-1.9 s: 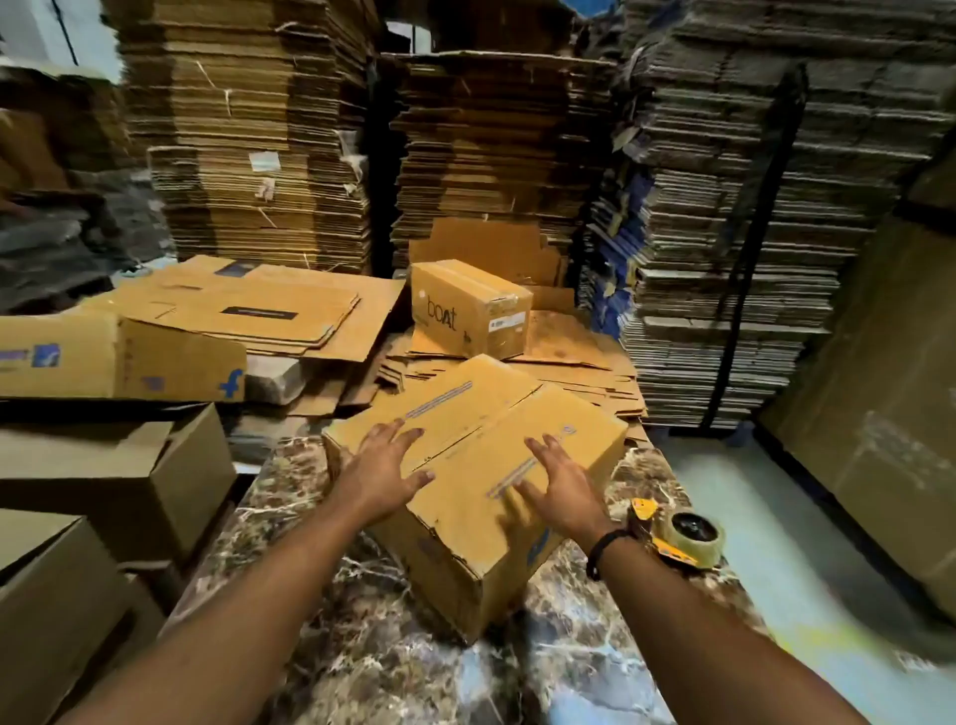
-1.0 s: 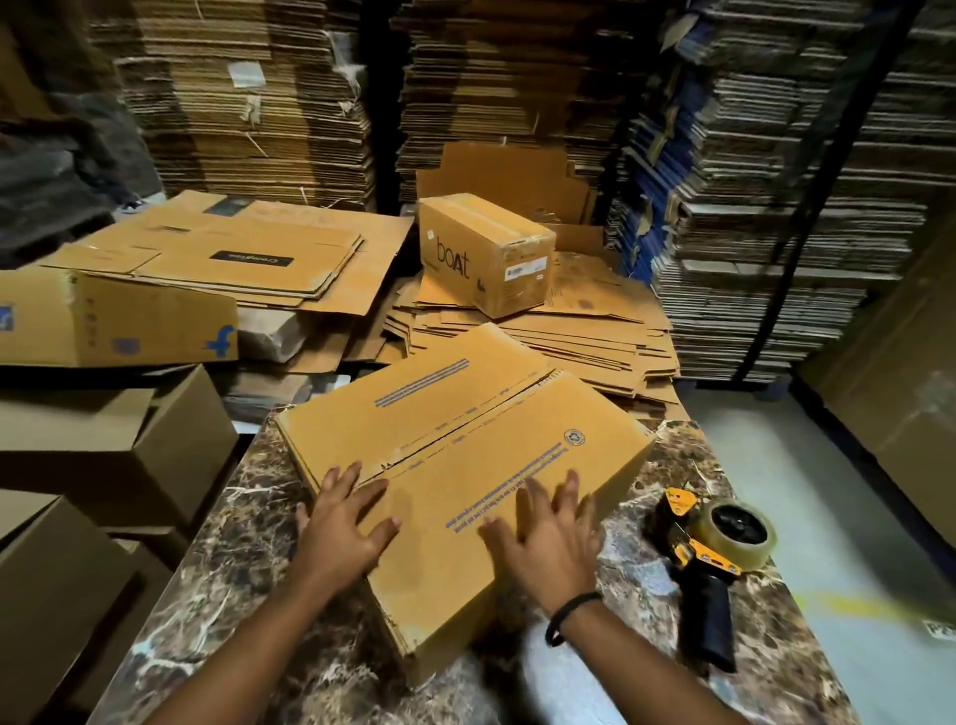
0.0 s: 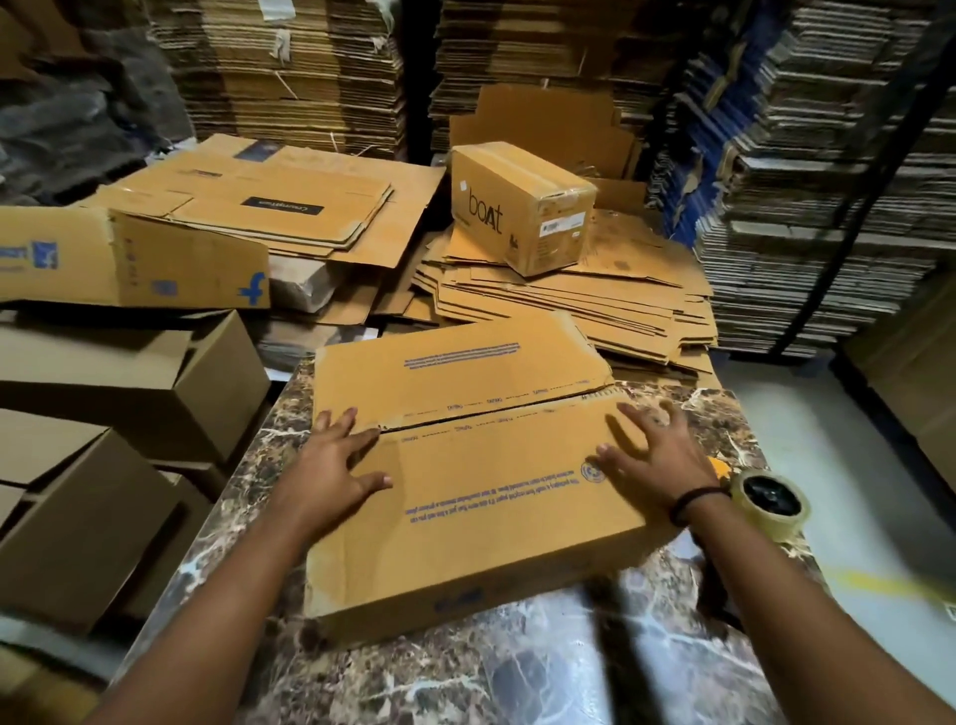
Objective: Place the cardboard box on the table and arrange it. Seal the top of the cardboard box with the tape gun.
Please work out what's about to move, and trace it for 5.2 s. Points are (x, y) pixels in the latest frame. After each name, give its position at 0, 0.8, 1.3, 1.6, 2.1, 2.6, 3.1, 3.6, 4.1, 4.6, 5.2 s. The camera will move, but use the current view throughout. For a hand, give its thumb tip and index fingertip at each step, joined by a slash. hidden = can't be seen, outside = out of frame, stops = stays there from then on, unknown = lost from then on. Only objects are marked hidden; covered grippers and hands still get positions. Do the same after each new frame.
brown cardboard box with blue print: (481, 463) (495, 501) (505, 515) (506, 515) (476, 502) (482, 504) (480, 508) (500, 507) stops
orange and black tape gun: (747, 516) (747, 516) (747, 516) (747, 516) (748, 520) (750, 519) (779, 436) (598, 385) (362, 386) (327, 422) (327, 420)
left hand: (392, 476)/(373, 421) (392, 560)/(396, 498) (433, 501)/(417, 425) (435, 504)/(417, 438) (692, 552)/(669, 471) (691, 522)/(660, 454) (693, 522)/(663, 453) (534, 398)/(529, 386) (239, 387)/(304, 411) (242, 467)/(309, 477) (341, 500)/(348, 489)
right hand: (597, 450)/(622, 408) (643, 569)/(663, 524) (605, 525)/(635, 470) (602, 508)/(626, 463) (742, 515)/(770, 529) (705, 546)/(730, 562) (724, 462)/(744, 477) (563, 437)/(572, 437) (377, 450)/(389, 441) (390, 458)/(398, 448) (392, 461)/(394, 449)

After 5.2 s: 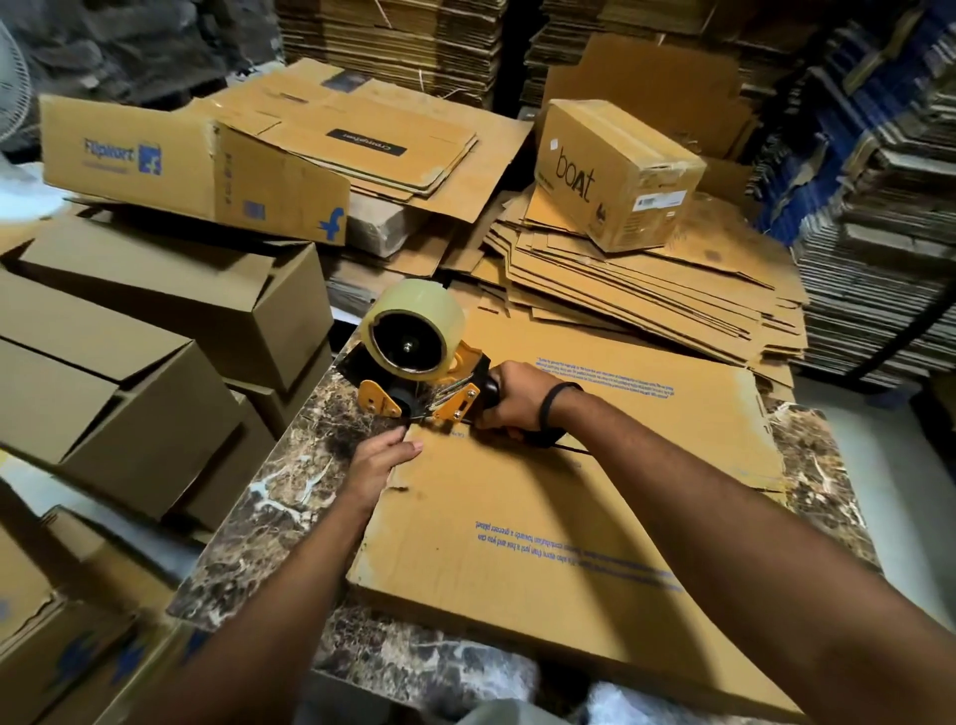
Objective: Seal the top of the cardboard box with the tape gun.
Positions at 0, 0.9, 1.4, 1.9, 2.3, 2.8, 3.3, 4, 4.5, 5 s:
brown cardboard box with blue print: (575, 486) (590, 488) (591, 484) (590, 491) (592, 499) (597, 502) (609, 503) (599, 497) (583, 491) (586, 490)
orange and black tape gun: (421, 371) (541, 394) (542, 388) (542, 391) (600, 418) (599, 419) (676, 432) (737, 451) (786, 462) (825, 470)
left hand: (420, 453)/(427, 443) (427, 449)/(423, 443) (442, 470)/(418, 419) (473, 442)/(447, 391) (468, 436)/(444, 401) (511, 446)/(490, 406) (567, 475)/(535, 415) (599, 478)/(583, 426) (621, 478)/(604, 446) (664, 498)/(655, 460)
right hand: (479, 424)/(482, 412) (584, 449)/(595, 442) (582, 446)/(591, 443) (584, 447)/(591, 442) (647, 470)/(654, 462) (642, 475)/(653, 470) (707, 489)/(729, 482) (774, 509)/(782, 499) (822, 531)/(827, 518) (852, 531)/(853, 519)

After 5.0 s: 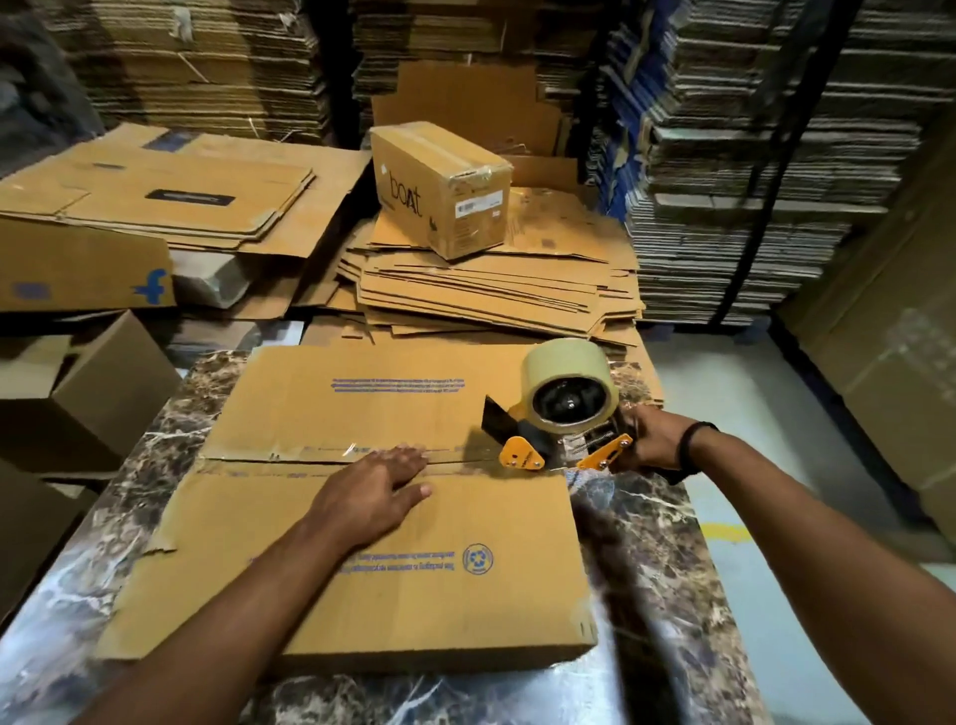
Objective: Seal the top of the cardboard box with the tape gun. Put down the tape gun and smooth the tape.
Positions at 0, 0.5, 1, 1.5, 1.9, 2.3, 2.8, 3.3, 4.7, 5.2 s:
brown cardboard box with blue print: (373, 493) (376, 501) (390, 495) (385, 494) (388, 482) (384, 477) (384, 474) (387, 470) (372, 478) (369, 479)
orange and black tape gun: (565, 419) (562, 418) (600, 417) (600, 420) (627, 429) (644, 442) (628, 468) (639, 477) (638, 485) (638, 485)
left hand: (430, 482)/(430, 447) (497, 477)/(484, 439) (562, 507)/(519, 430) (591, 499)/(545, 458) (581, 499)/(536, 437) (574, 501)/(537, 429) (576, 501)/(546, 431) (573, 502)/(548, 431) (548, 479)/(552, 432) (544, 480)/(553, 432)
right hand: (606, 466)/(609, 455) (613, 464)/(611, 446) (634, 473)/(632, 455) (635, 479)/(626, 459) (649, 487)/(655, 480) (669, 507)/(665, 500) (656, 520)/(644, 492) (648, 538)/(665, 547) (574, 469)/(561, 449) (566, 460)/(559, 441)

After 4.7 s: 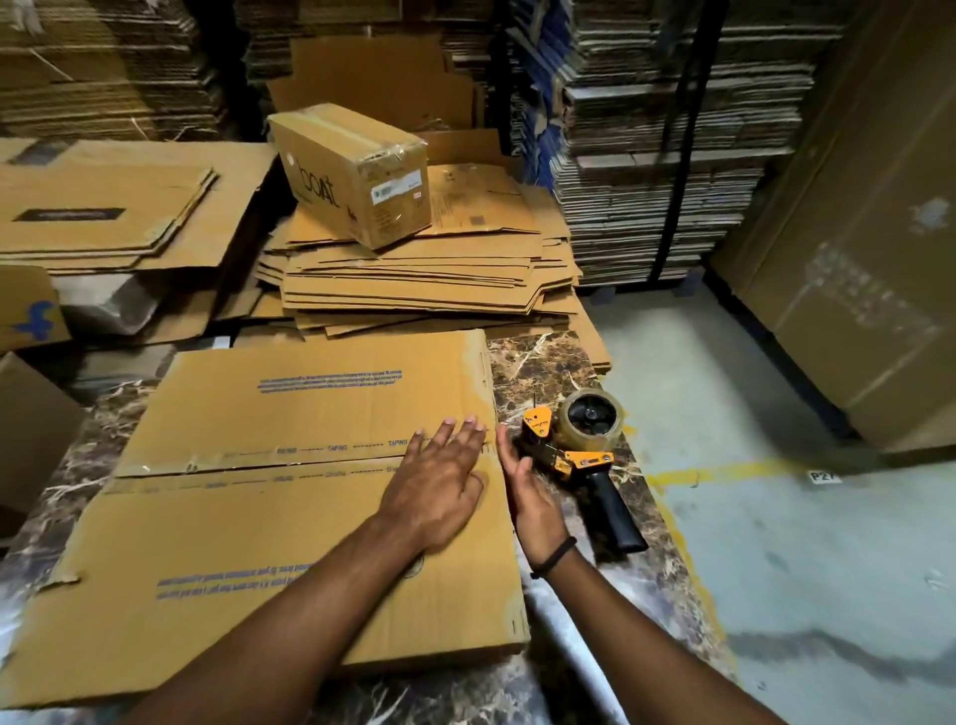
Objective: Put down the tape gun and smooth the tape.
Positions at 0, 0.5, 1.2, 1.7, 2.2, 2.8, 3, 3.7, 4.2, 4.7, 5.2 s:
left hand: (482, 468)/(483, 418) (480, 468)/(484, 418) (378, 477)/(389, 437) (317, 483)/(331, 448) (220, 491)/(229, 455) (155, 510)/(155, 457) (129, 514)/(115, 449) (122, 505)/(115, 452) (140, 498)/(151, 459) (176, 518)/(163, 465) (183, 461)/(187, 401)
right hand: (506, 454)/(495, 434) (494, 447)/(492, 425) (408, 484)/(404, 436) (363, 487)/(364, 446) (310, 492)/(309, 449) (253, 495)/(264, 453) (209, 514)/(225, 456) (215, 514)/(228, 459) (179, 521)/(175, 479) (339, 467)/(359, 409) (362, 470)/(407, 455)

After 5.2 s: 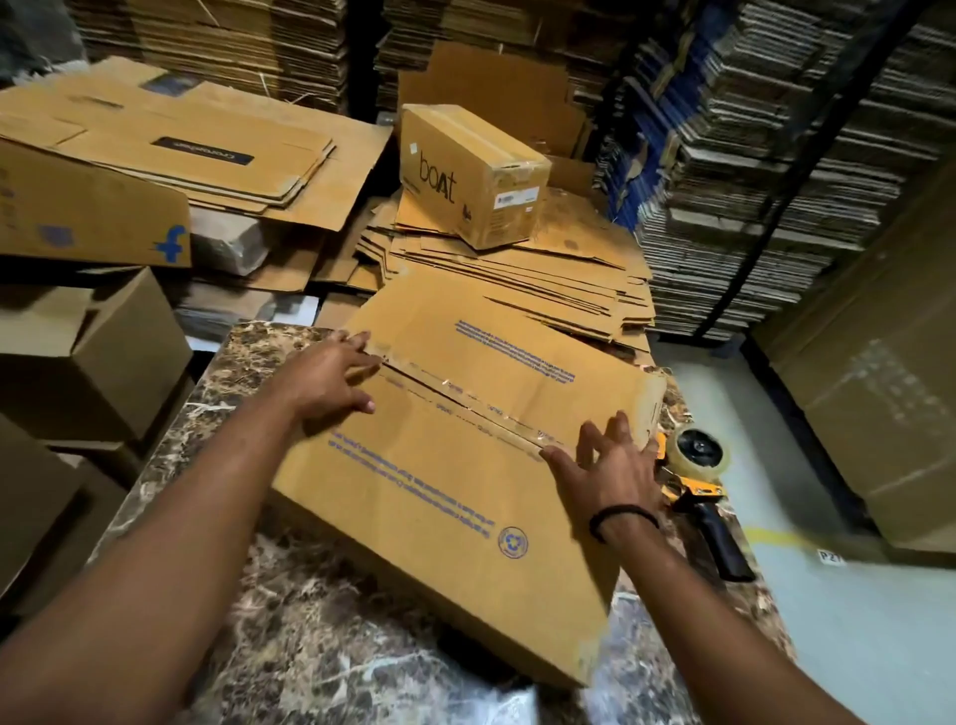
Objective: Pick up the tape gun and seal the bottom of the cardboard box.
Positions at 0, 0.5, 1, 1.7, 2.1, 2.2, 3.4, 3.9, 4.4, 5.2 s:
brown cardboard box with blue print: (471, 456) (451, 470) (444, 453) (468, 415) (475, 417) (476, 417) (470, 420) (472, 419) (474, 426) (475, 441)
orange and black tape gun: (696, 481) (696, 481) (696, 481) (696, 481) (696, 481) (696, 481) (696, 481) (696, 479) (703, 486) (554, 398)
left hand: (375, 407)/(379, 354) (393, 575)/(413, 454) (295, 479)/(329, 422) (392, 423)/(399, 405) (468, 469)/(461, 444) (482, 499)/(473, 466) (567, 492)/(556, 449) (595, 508)/(580, 462) (593, 506)/(578, 461) (476, 377)/(460, 365)
right hand: (545, 451)/(576, 447) (559, 408)/(578, 365) (555, 448)/(582, 420) (565, 470)/(582, 451) (509, 487)/(518, 465) (489, 501)/(503, 486) (561, 480)/(558, 442) (684, 508)/(700, 516) (686, 511)/(701, 520) (534, 457)/(558, 471)

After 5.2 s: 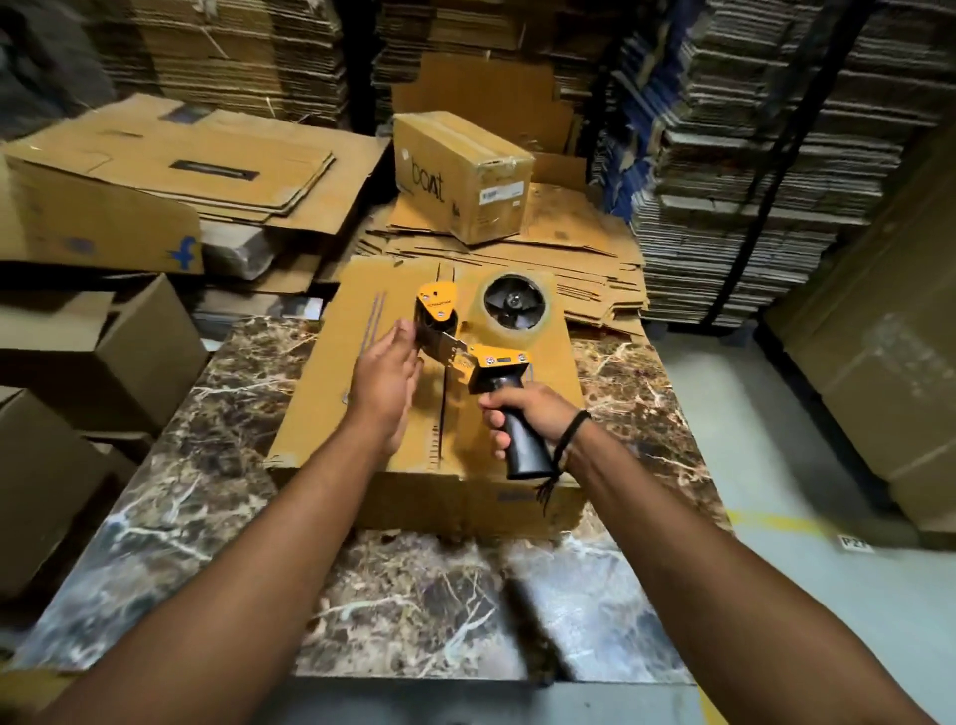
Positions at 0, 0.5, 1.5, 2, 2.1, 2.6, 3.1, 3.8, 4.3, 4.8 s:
brown cardboard box with blue print: (433, 401) (433, 401) (433, 401) (435, 393) (435, 392) (436, 392) (446, 395) (455, 396) (459, 393) (473, 387)
orange and black tape gun: (493, 351) (292, 388) (261, 417) (263, 415) (269, 410) (420, 429) (411, 427) (528, 433) (598, 444) (600, 446)
left hand: (413, 330)/(408, 326) (245, 462)/(217, 414) (292, 523)/(257, 505) (273, 500)/(281, 494) (272, 500)/(282, 489) (292, 486)/(255, 456) (306, 497)/(313, 455) (403, 487)/(400, 436) (415, 485)/(416, 435) (424, 512)/(465, 456)
right hand: (476, 405)/(491, 413) (345, 454)/(354, 454) (344, 460)/(351, 453) (347, 458)/(356, 453) (358, 453)/(363, 451) (484, 462)/(483, 451) (481, 463)/(487, 455) (578, 475)/(581, 470) (644, 488)/(644, 474) (648, 490)/(644, 475)

